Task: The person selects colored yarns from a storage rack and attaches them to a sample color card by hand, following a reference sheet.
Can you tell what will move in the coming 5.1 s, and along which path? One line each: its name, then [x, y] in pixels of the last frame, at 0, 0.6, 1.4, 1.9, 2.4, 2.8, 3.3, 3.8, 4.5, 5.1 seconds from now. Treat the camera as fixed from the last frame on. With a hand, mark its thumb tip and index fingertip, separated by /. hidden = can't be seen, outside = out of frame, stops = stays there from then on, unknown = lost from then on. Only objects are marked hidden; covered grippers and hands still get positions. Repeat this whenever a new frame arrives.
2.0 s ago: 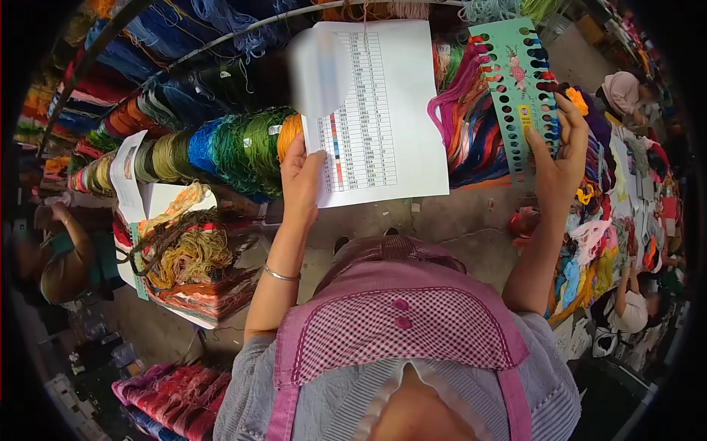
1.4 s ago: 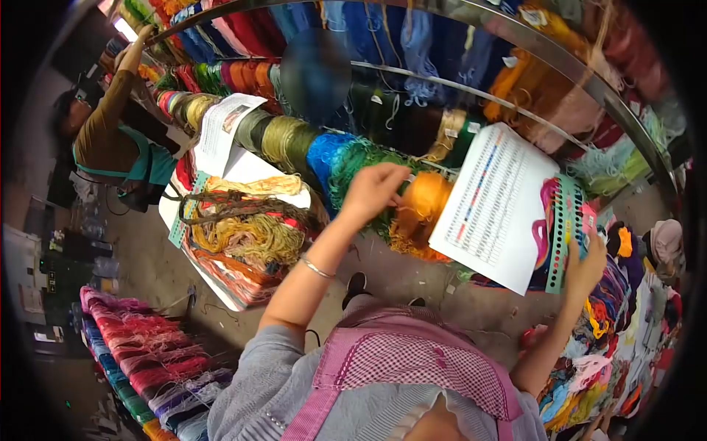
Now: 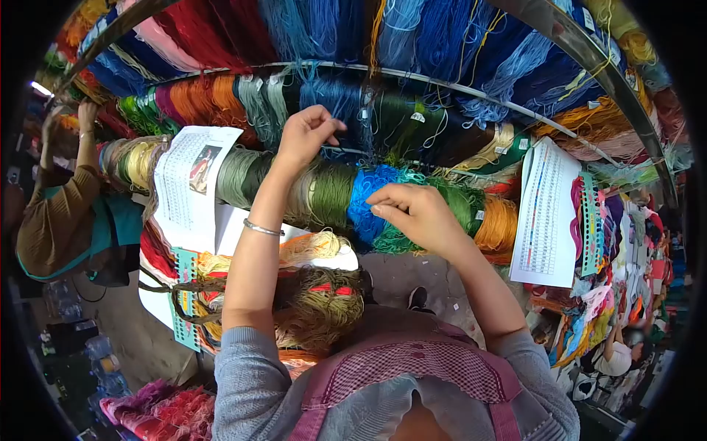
bunch of blue yarn strands: [331, 119] [379, 236] [342, 112] [351, 124] [410, 243] [493, 309] [544, 293] [540, 287] [541, 291] [538, 298]
left hand: [338, 122]/[336, 128] [311, 144]/[305, 147] [337, 123]/[342, 129] [346, 138]/[348, 137] [333, 134]/[332, 132] [471, 230]/[452, 255] [566, 270]/[559, 278] [551, 273]/[553, 277] [546, 286]/[550, 284] [544, 283]/[545, 284]
right hand: [378, 211]/[375, 203] [413, 298]/[413, 301] [417, 237]/[406, 241] [353, 128]/[347, 135] [455, 334]/[457, 334] [493, 321]/[486, 307] [539, 304]/[538, 290] [542, 289]/[538, 283] [542, 301]/[542, 293] [540, 306]/[540, 297]

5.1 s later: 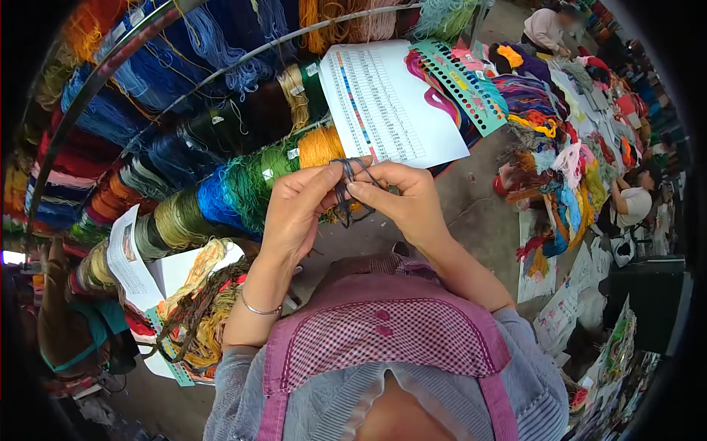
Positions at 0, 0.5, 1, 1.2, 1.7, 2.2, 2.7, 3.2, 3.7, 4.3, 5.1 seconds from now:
bunch of blue yarn strands: [346, 185] [342, 180] [348, 185] [346, 182] [349, 185] [428, 177] [556, 140] [534, 70] [564, 72] [564, 64] [516, 94]
left hand: [330, 167]/[352, 167] [312, 160]/[340, 158] [323, 169]/[343, 171] [314, 161]/[340, 169] [320, 168]/[344, 169] [378, 186]/[366, 200] [426, 53]/[421, 70] [444, 79]/[439, 83] [537, 67]/[533, 79] [476, 63]/[474, 77] [392, 81]/[386, 91]
right hand: [356, 192]/[353, 183] [367, 177]/[356, 170] [355, 189]/[347, 182] [361, 182]/[351, 180] [341, 193]/[345, 193] [486, 195]/[485, 192] [639, 134]/[639, 138] [552, 58]/[552, 61] [592, 78]/[591, 81] [623, 73]/[623, 79] [562, 104]/[562, 110]

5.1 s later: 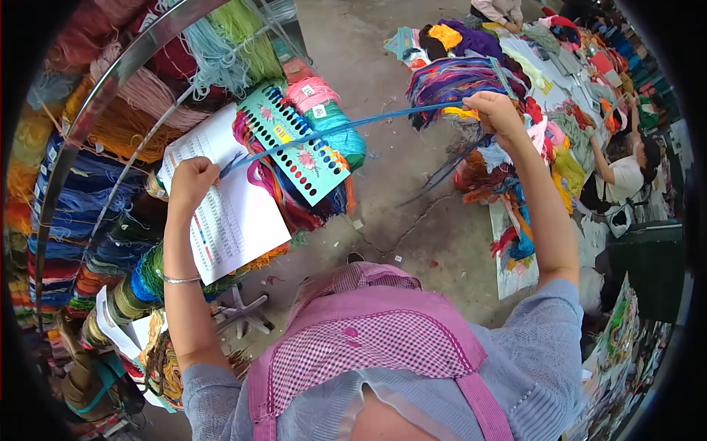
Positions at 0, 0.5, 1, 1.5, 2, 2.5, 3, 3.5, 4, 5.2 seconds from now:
green perforated yarn sample card: [293, 143] [293, 143] [293, 143] [293, 143] [293, 143] [293, 143] [293, 143] [293, 143] [293, 143] [320, 161]
bunch of blue yarn strands: [370, 119] [362, 146] [372, 126] [357, 147] [376, 139] [374, 131] [372, 144] [448, 79] [399, 87] [301, 152]
left hand: [213, 168]/[212, 179] [233, 163]/[231, 156] [323, 122]/[317, 121] [201, 173]/[198, 170] [327, 157]/[319, 153] [250, 153]/[244, 157] [388, 184]/[379, 105] [307, 111]/[304, 119] [256, 135]/[261, 156] [276, 161]/[284, 156]
right hand: [467, 100]/[469, 109] [461, 128]/[466, 138] [472, 137]/[476, 147] [472, 135]/[475, 143] [474, 124]/[474, 131] [481, 126]/[484, 132] [412, 125]/[406, 130] [610, 77]/[605, 76] [560, 59]/[553, 63] [307, 164]/[306, 143]

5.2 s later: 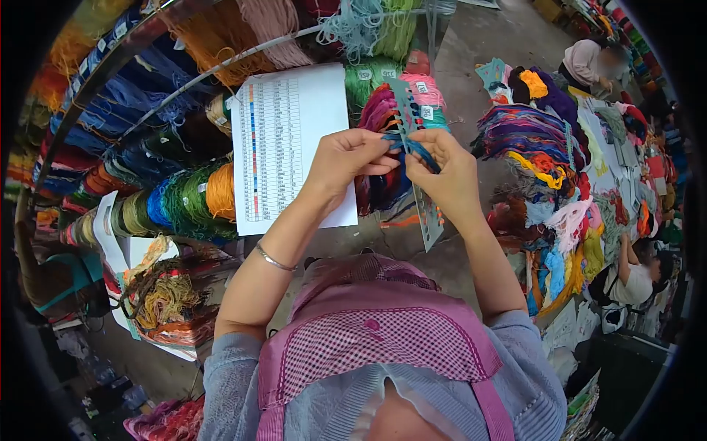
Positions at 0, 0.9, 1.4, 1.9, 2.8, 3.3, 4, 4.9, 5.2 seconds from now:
green perforated yarn sample card: [415, 161] [447, 156] [439, 136] [418, 124] [413, 121] stops
bunch of blue yarn strands: [412, 147] [460, 140] [287, 145] [257, 155] [264, 177] stops
left hand: [381, 143]/[387, 141] [402, 167]/[403, 161] [152, 159]/[159, 194] [140, 195]/[146, 205] [130, 169]/[130, 169] [127, 168]/[130, 166] [119, 173]/[124, 173] [131, 172]/[129, 174] [132, 173]/[131, 173]
right hand: [410, 160]/[415, 139] [492, 134]/[458, 141] [442, 122]/[438, 108] [417, 104]/[414, 96] [186, 213]/[186, 204] [171, 225]/[171, 217] [160, 233]/[162, 225] [168, 237]/[170, 228] [172, 239]/[174, 230]

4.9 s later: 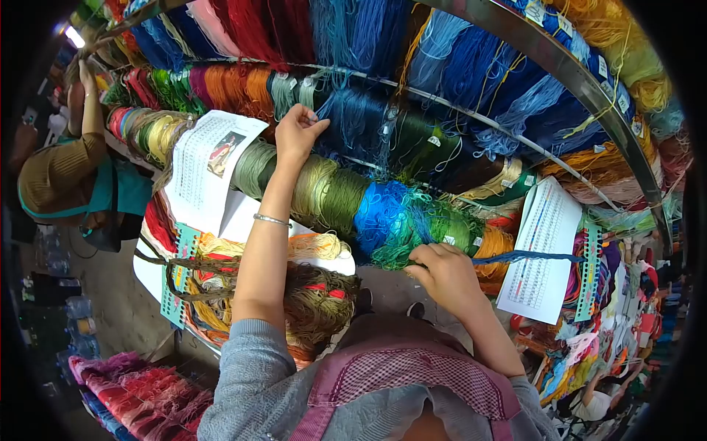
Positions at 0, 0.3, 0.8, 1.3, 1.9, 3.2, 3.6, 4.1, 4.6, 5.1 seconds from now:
thin blue yarn strand: [326, 111] [329, 115] [320, 137] [320, 142] [323, 143] hidden [589, 266] [571, 260] [577, 262] [574, 267]
left hand: [324, 121]/[315, 121] [327, 125]/[320, 122] [304, 137]/[309, 144] [306, 145]/[312, 152] [298, 146]/[304, 149] [408, 134]/[400, 129] [590, 282]/[587, 282] [591, 274]/[589, 277] [588, 276]/[586, 275] [590, 282]/[584, 279]
right hand: [411, 271]/[420, 262] [412, 275]/[419, 265] [395, 248]/[397, 245] [330, 128]/[326, 130] [337, 118]/[340, 121] [569, 382]/[564, 383] [608, 292]/[604, 290] [588, 279]/[592, 272] [588, 281]/[592, 273] [584, 283]/[596, 268]

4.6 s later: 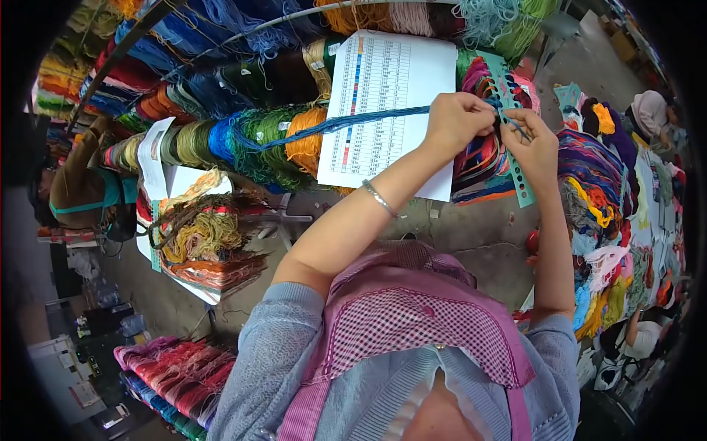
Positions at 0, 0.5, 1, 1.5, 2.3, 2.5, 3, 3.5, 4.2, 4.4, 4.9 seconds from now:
thin blue yarn strand: [508, 120] [507, 128] [320, 116] [309, 117] [309, 117] [309, 117] [309, 117] [309, 117] [309, 117] hidden hidden
thin pale blue yarn strand: hidden hidden hidden hidden [218, 85] [218, 86] [220, 80] [227, 80] [560, 270] [553, 241] [503, 126]
left hand: [491, 116]/[490, 118] [494, 122]/[484, 123] [218, 120]/[221, 127] [216, 92]/[217, 92] [214, 88]/[213, 91] [214, 89]/[213, 92] [212, 89]/[211, 85] [229, 91]/[235, 88] [209, 91]/[208, 95] [256, 74]/[264, 65] [492, 126]/[502, 125]
right hand: [505, 128]/[509, 115] [501, 133]/[511, 106] [499, 127]/[506, 109] [366, 133]/[364, 121] [218, 90]/[222, 89] [221, 86]/[227, 84] [223, 86]/[224, 87] [225, 88]/[225, 90] unknown

